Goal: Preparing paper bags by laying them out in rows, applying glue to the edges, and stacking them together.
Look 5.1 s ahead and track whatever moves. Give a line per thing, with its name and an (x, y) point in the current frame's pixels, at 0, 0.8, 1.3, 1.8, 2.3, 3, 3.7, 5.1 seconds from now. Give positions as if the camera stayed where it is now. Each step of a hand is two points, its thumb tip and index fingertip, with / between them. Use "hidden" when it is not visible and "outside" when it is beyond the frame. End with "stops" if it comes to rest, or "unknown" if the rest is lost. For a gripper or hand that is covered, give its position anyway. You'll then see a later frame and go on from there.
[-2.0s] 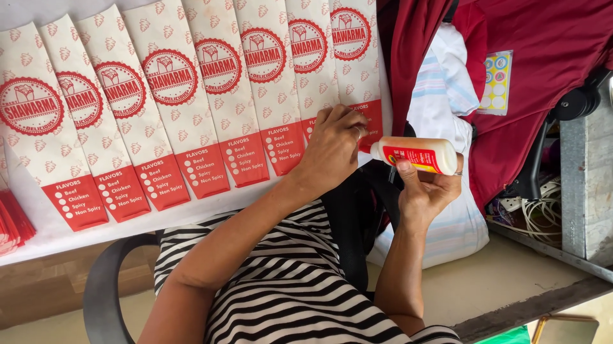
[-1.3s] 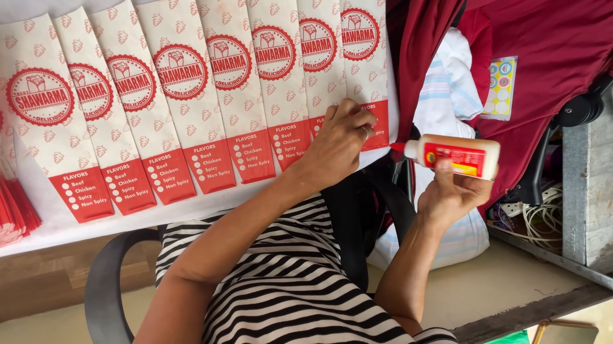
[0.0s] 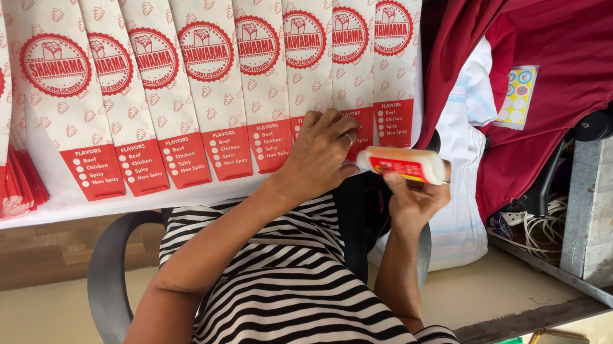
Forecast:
white glue bottle with red label: (402, 164) (428, 163) (446, 166) (377, 161) (379, 164) (364, 164) (379, 163) (329, 168)
left hand: (355, 165)/(355, 139) (344, 141)/(353, 139) (338, 134)/(343, 138) (308, 171)/(308, 151) (308, 177)/(308, 150) (306, 154)/(310, 148) (300, 150)/(309, 149) (270, 184)/(266, 156)
right hand: (391, 170)/(423, 162) (417, 169)/(446, 159) (437, 172)/(461, 160) (364, 170)/(393, 156) (366, 172)/(393, 158) (352, 172)/(380, 155) (366, 170)/(395, 155) (321, 176)/(349, 157)

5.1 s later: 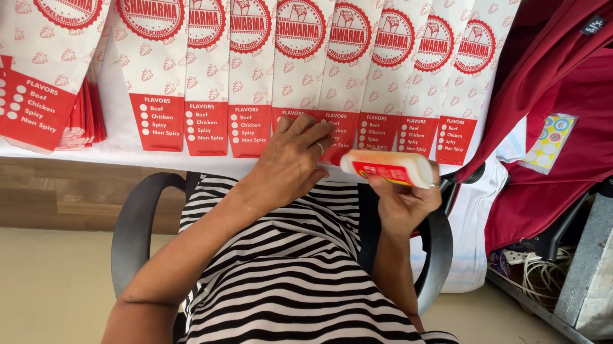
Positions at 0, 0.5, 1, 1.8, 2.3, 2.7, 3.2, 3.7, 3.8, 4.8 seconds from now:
white glue bottle with red label: (388, 168) (398, 166) (372, 163) (356, 156) (368, 156) (335, 155) (378, 156) (283, 149) (280, 149) (328, 145)
left hand: (325, 173)/(331, 143) (329, 164)/(331, 143) (321, 145)/(331, 142) (281, 163)/(282, 145) (288, 160)/(282, 144) (277, 144)/(282, 144) (253, 136)/(257, 140) (241, 165)/(239, 145) (240, 167)/(238, 144) (221, 142)/(234, 147)
right hand: (378, 175)/(410, 162) (385, 175)/(416, 163) (364, 172)/(396, 158) (344, 166)/(374, 149) (359, 167)/(389, 150) (324, 165)/(355, 147) (366, 165)/(399, 144) (277, 161)/(300, 139) (276, 162)/(298, 140) (319, 156)/(347, 132)

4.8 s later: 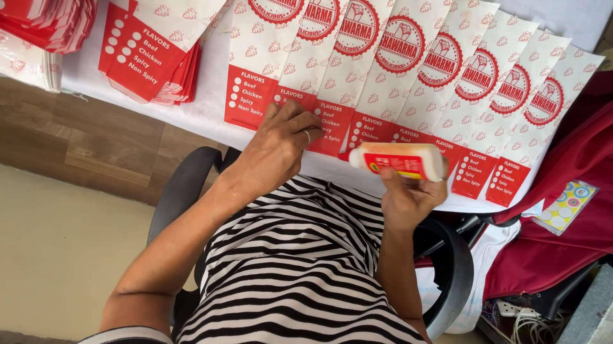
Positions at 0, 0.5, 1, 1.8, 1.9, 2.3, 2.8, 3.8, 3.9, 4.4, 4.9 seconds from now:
white glue bottle with red label: (397, 161) (343, 140) (349, 139) (359, 142) (365, 141) (295, 117) (304, 116) (350, 111) (379, 106) (605, 24) hidden
left hand: (311, 133)/(319, 141) (273, 143)/(272, 128) (277, 145)/(273, 126) (260, 123)/(271, 123) (248, 114)/(255, 113) (235, 128)/(235, 112) (234, 133)/(236, 108) (220, 112)/(240, 109) (220, 113)/(240, 106) (284, 102)/(301, 94) (463, 172)/(442, 168)
right hand: (387, 168)/(420, 153) (336, 149)/(363, 130) (340, 153)/(369, 133) (350, 150)/(382, 132) (355, 147)/(387, 126) (286, 131)/(312, 108) (291, 133)/(316, 108) (352, 122)/(372, 101) (383, 118)/(399, 99) (606, 28)/outside unknown

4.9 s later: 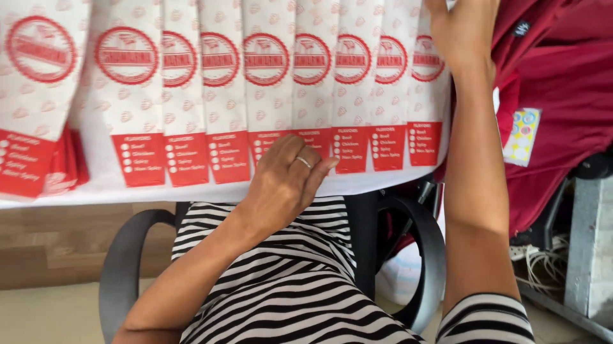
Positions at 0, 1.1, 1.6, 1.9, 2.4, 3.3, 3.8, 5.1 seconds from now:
red and white shawarma paper bag: (389, 83) (389, 83) (389, 83) (389, 83) (389, 83) (393, 91) stops
left hand: (335, 161)/(319, 164) (419, 171)/(419, 165) (417, 165)/(415, 163) (415, 162)/(417, 156) (416, 163)/(418, 149) (380, 176)/(385, 163) (381, 174)/(377, 171) (377, 175)/(390, 165)

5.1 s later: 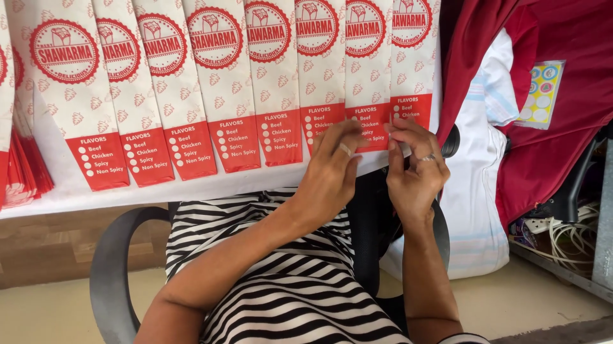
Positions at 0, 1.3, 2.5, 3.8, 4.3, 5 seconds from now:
left hand: (351, 152)/(363, 140) (317, 152)/(312, 154) (298, 171)/(307, 159) (269, 158)/(263, 158) (283, 151)/(273, 142) (253, 177)/(260, 172)
right hand: (391, 135)/(391, 134) (336, 145)/(344, 144) (330, 146)/(328, 140) (277, 149)/(290, 144) (292, 149)/(291, 148) (292, 152)/(279, 149)

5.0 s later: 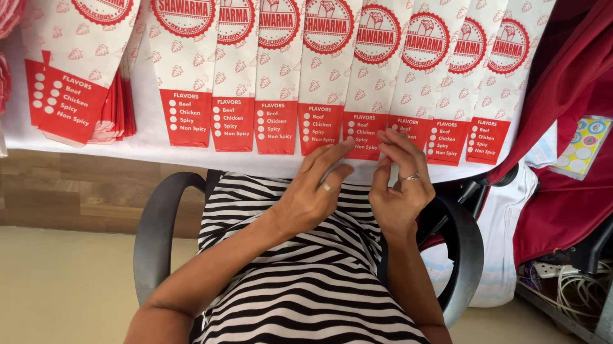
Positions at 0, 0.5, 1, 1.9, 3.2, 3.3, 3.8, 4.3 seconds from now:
left hand: (341, 167)/(349, 163) (304, 157)/(302, 153) (302, 158)/(304, 154) (302, 145)/(299, 143) (260, 152)/(259, 139) (261, 153)/(259, 138) (259, 153)/(257, 150) (257, 145)/(251, 138)
right hand: (383, 150)/(376, 145) (327, 160)/(325, 149) (330, 155)/(327, 151) (326, 142)/(333, 139) (286, 154)/(281, 140) (276, 154)/(275, 139) (283, 154)/(282, 151) (274, 142)/(282, 137)

